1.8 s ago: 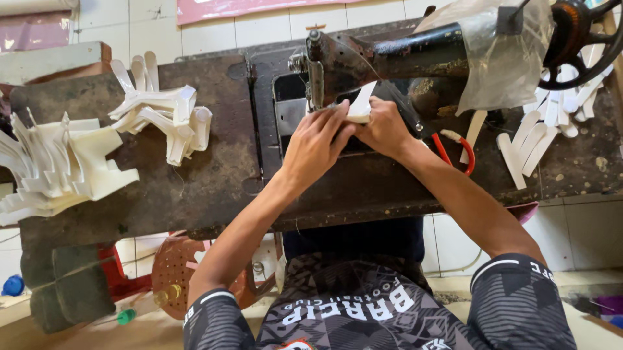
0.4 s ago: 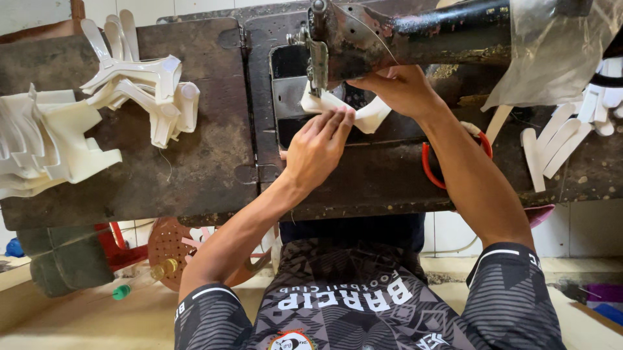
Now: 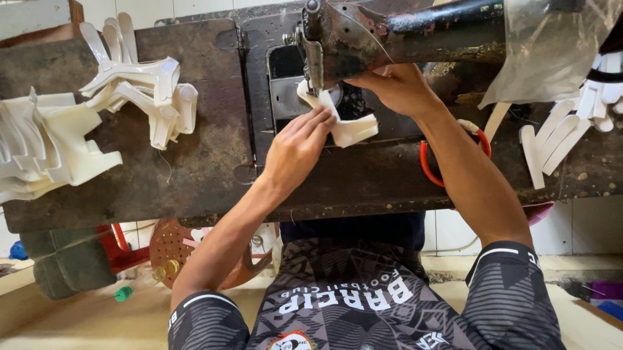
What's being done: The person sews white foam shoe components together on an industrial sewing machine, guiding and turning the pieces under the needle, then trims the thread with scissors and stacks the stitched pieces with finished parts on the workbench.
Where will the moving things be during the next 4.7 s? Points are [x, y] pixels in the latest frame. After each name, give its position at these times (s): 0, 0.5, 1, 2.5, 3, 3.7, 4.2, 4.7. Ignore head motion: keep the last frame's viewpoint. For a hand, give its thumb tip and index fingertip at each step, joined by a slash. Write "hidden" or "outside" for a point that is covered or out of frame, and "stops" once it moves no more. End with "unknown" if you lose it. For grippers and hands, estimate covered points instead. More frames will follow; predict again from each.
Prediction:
white branched foam shoe piece: [336, 122] [330, 119] [327, 118] [330, 105] [344, 83] [316, 99] [274, 75] [292, 109]
left hand: [322, 134]/[330, 117] [315, 125]/[321, 113] [327, 143]/[328, 129] [310, 120]/[321, 107] [317, 114]/[311, 104] [311, 102]/[307, 74] [308, 121]/[299, 99] [321, 116]/[305, 102]
right hand: [354, 80]/[367, 92] [349, 147]/[354, 132] [353, 144]/[348, 132] [353, 129]/[345, 117] [338, 135]/[327, 124] [346, 73]/[339, 59] [345, 73]/[338, 64] [341, 74]/[334, 63]

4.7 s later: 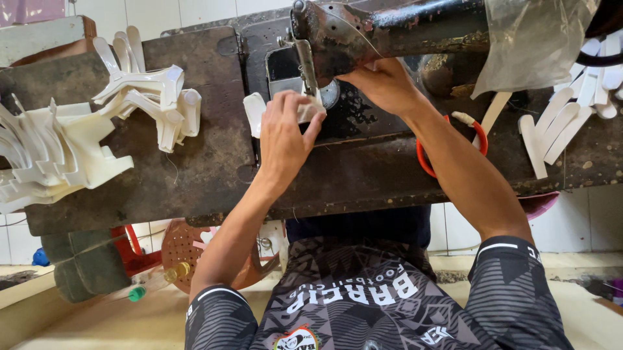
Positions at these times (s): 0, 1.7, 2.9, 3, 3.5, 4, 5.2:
white branched foam shoe piece: [292, 109] [271, 69] [274, 113] stops
white rounded foam strip: [532, 147] [532, 147] [547, 156] [543, 148] [500, 170] [380, 179] [333, 174]
left hand: [321, 115]/[305, 102] [257, 65]/[243, 52] [482, 160]/[492, 147] [495, 161]/[504, 147] [476, 156]/[471, 146] [373, 163]/[373, 156] [336, 182]/[331, 170]
right hand: [339, 73]/[332, 63] [585, 29]/[603, 12] [527, 171]/[546, 163] [521, 165]/[541, 154] [476, 183]/[497, 171] [384, 175]/[390, 165] [400, 202]/[407, 185]

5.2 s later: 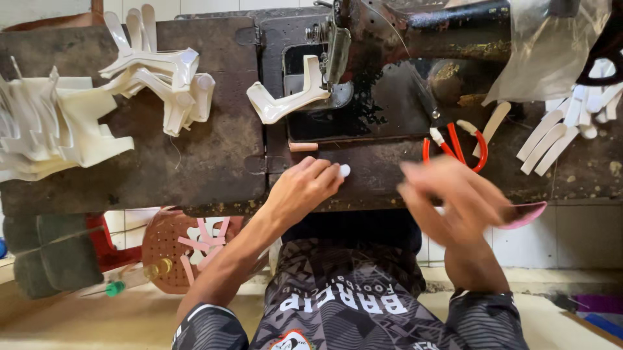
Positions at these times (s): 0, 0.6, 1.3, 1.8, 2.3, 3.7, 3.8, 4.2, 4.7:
white branched foam shoe piece: [288, 102] [310, 98] [312, 93] [309, 87] [309, 88] [306, 79] [306, 79] [313, 97] [349, 121]
white rounded foam strip: [343, 171] [370, 107] [353, 96] [355, 92] [357, 90] [347, 91] [347, 91] [353, 87] hidden
black sewing machine handwheel: [604, 44] [604, 44] [604, 44] [611, 41] [618, 39] [604, 49] stops
left hand: [342, 181]/[339, 168] [325, 119]/[318, 105] [324, 125]/[320, 111] [318, 124]/[328, 96] [322, 120]/[329, 98] [316, 111]/[318, 98] [316, 111]/[318, 98] [311, 100]/[314, 85] [318, 116]/[320, 105]
right hand: [408, 201]/[418, 183] [375, 107]/[376, 104] [350, 94]/[352, 93] [510, 42]/[523, 27] outside/[617, 64] [349, 97]/[347, 90] [350, 95]/[347, 89] [361, 77]/[359, 69] [350, 65]/[353, 31]

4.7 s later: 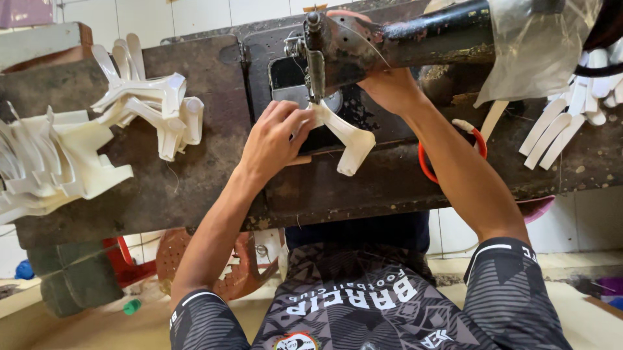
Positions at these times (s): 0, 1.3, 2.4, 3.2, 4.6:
white branched foam shoe piece: [341, 128] [343, 118] [330, 109] [330, 103] [283, 65]
left hand: [309, 126]/[309, 115] [311, 115]/[309, 101] [306, 107]/[301, 100] [299, 104]/[299, 101] [316, 118]/[304, 88]
right hand: [336, 71]/[336, 36] [347, 72]/[345, 71] [346, 71]/[342, 65] [342, 68]/[339, 68] [342, 95]/[340, 90]

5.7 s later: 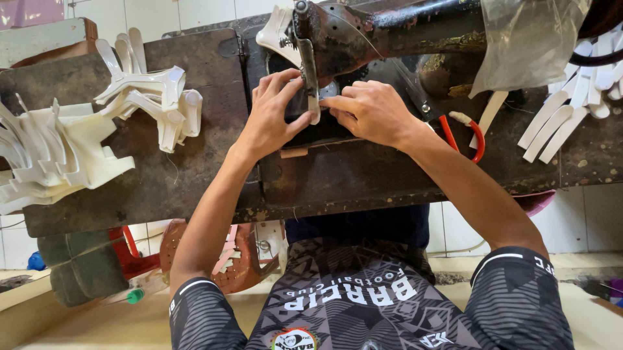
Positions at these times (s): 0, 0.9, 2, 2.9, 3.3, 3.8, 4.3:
white branched foam shoe piece: [278, 39] [273, 26] [245, 73] [251, 138] [259, 154] [341, 160] [344, 141]
white rounded foam strip: [313, 102] [309, 89] [291, 95] [311, 107] [312, 109] [314, 107] [314, 102]
left hand: [309, 117]/[304, 79] [311, 101]/[311, 79] [306, 112]/[298, 91] [318, 125]/[310, 105] [322, 129]/[315, 102] [320, 144]/[318, 125] [318, 133]/[306, 103]
right hand: [334, 116]/[327, 105] [342, 70]/[336, 64] [341, 73]/[337, 66] [344, 81]/[338, 77] [347, 79]/[335, 78] [333, 112]/[323, 101] [333, 112]/[324, 101]

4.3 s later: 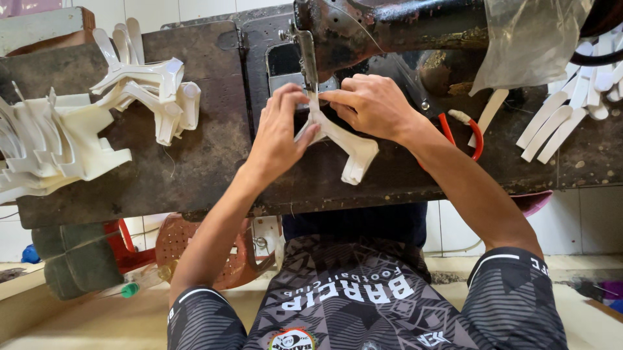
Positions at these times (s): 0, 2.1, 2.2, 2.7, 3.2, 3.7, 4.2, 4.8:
white branched foam shoe piece: [343, 138] [340, 103] [341, 103] [334, 118] [289, 129] [271, 97] [284, 96] [285, 96]
white rounded foam strip: [313, 97] [305, 61] [301, 59] [292, 73] [245, 82] [244, 60] stops
black sewing machine handwheel: [602, 24] [602, 24] [602, 24] outside outside [615, 6] stops
left hand: [317, 129]/[305, 98] [307, 97]/[293, 102] [307, 99]/[294, 106] [302, 121]/[292, 127] [259, 131]/[250, 137] [320, 112]/[313, 103] [316, 122]/[309, 112] [315, 124]/[314, 104]
right hand: [333, 108]/[324, 97] [373, 4]/outside [352, 16]/[332, 10] outside outside [419, 283]/[429, 283] [333, 97]/[334, 92] [325, 99]/[337, 94]

